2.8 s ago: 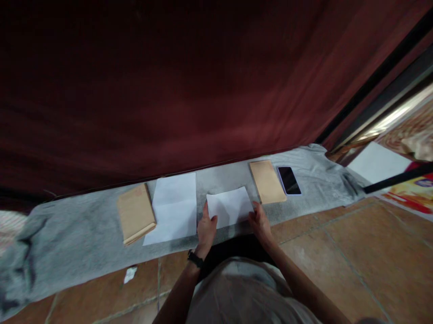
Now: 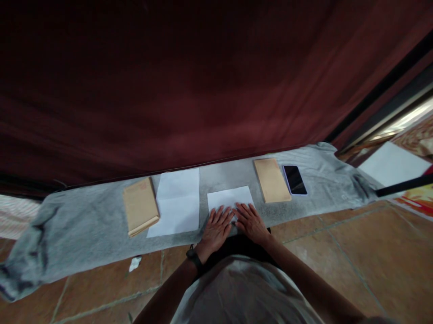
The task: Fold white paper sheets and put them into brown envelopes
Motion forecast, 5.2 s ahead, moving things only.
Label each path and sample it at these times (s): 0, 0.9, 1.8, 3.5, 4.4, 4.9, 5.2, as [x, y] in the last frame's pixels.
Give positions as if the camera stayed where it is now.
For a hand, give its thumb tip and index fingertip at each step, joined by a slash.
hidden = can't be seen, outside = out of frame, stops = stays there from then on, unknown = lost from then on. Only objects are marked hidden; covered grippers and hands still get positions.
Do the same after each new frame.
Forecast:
left hand: [230, 226]/[235, 214] [228, 215]/[229, 203] [229, 223]/[232, 211] unknown
right hand: [237, 223]/[232, 211] [239, 228]/[232, 217] [232, 207]/[228, 198] [234, 210]/[233, 198] [257, 204]/[254, 194] [233, 215]/[229, 205] [240, 202]/[238, 192]

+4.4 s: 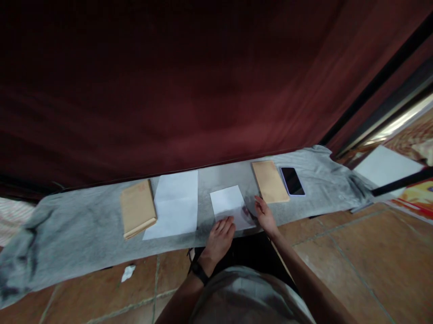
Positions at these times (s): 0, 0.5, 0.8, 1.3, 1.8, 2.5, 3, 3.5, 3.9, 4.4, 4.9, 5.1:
left hand: [230, 231]/[236, 227] [225, 230]/[233, 221] [226, 231]/[233, 221] [229, 234]/[234, 222] [234, 212]/[234, 200] [213, 233]/[223, 228] [217, 229]/[221, 226] [215, 212]/[217, 215] [213, 202]/[213, 206] [214, 199]/[212, 202] stops
right hand: [255, 205]/[253, 195] [232, 216]/[227, 206] [238, 204]/[236, 193] [250, 231]/[239, 222] [249, 230]/[239, 222] [250, 231]/[240, 225] [250, 224]/[242, 220] [245, 209]/[243, 209] [241, 200]/[242, 200] [239, 196]/[242, 195] [231, 203]/[229, 192] [230, 205]/[230, 193]

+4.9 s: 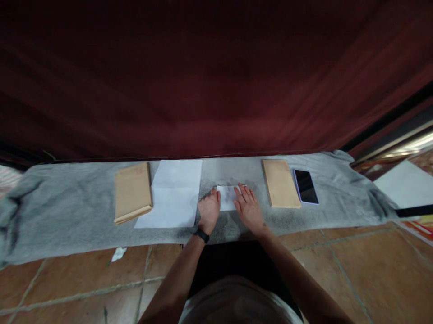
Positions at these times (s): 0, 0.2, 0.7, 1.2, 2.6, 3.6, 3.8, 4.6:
left hand: [218, 194]/[214, 194] [218, 193]/[214, 194] [218, 194]/[213, 194] [233, 208]/[232, 197] [236, 209]/[237, 196] [219, 213]/[227, 204] [219, 212]/[226, 206] [222, 203]/[222, 203]
right hand: [236, 201]/[236, 189] [235, 203]/[236, 190] [235, 203]/[237, 190] [236, 204]/[236, 190] [236, 219]/[236, 205] [236, 216]/[236, 204] [238, 214]/[236, 203] [246, 198]/[245, 187]

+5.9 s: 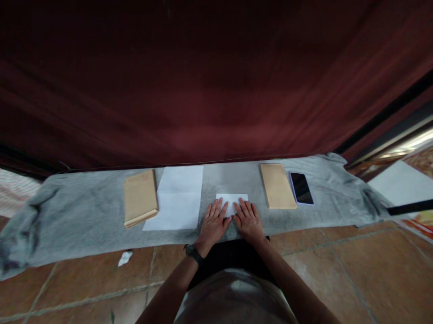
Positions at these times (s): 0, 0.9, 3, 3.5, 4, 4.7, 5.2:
left hand: [229, 219]/[228, 204] [228, 221]/[228, 207] [220, 207]/[220, 200] [216, 215]/[223, 204] [219, 211]/[223, 209] [219, 226]/[226, 211] [218, 209]/[213, 194]
right hand: [236, 217]/[234, 205] [234, 215]/[233, 204] [237, 210]/[237, 198] [237, 210]/[237, 198] [241, 218]/[238, 207] [238, 201]/[233, 192] [239, 197]/[234, 197]

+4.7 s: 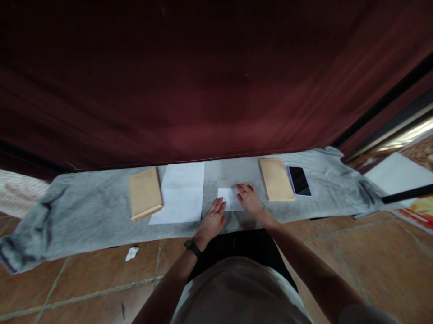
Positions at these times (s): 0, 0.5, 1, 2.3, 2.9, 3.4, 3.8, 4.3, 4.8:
left hand: [221, 218]/[227, 204] [219, 202]/[215, 188] [218, 209]/[227, 203] [221, 201]/[223, 192] [238, 213]/[234, 200] [237, 216]/[231, 200] [237, 216]/[232, 200] [246, 210]/[249, 200] [232, 206]/[230, 194]
right hand: [239, 195]/[234, 186] [239, 190]/[235, 191] [249, 210]/[240, 207] [248, 207]/[245, 199] [239, 211]/[237, 199] [242, 214]/[243, 200] [245, 221]/[245, 206] [247, 223]/[245, 210] [249, 217]/[245, 207]

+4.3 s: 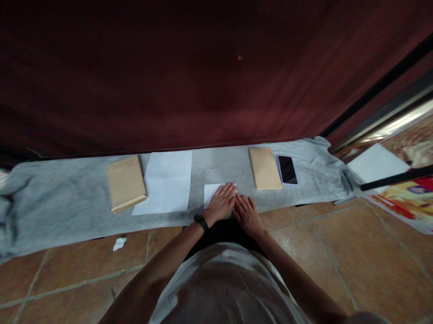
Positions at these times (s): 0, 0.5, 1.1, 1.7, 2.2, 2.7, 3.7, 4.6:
left hand: [234, 200]/[237, 189] [220, 196]/[219, 184] [215, 193]/[214, 181] [210, 206]/[217, 202] [231, 201]/[233, 190] [224, 204]/[223, 190] [227, 212]/[225, 196] [215, 195]/[212, 190]
right hand: [235, 212]/[232, 199] [236, 206]/[233, 197] [235, 187]/[231, 187] [239, 205]/[230, 200] [234, 209]/[228, 199] [228, 199]/[227, 187] [237, 190]/[236, 185] unknown

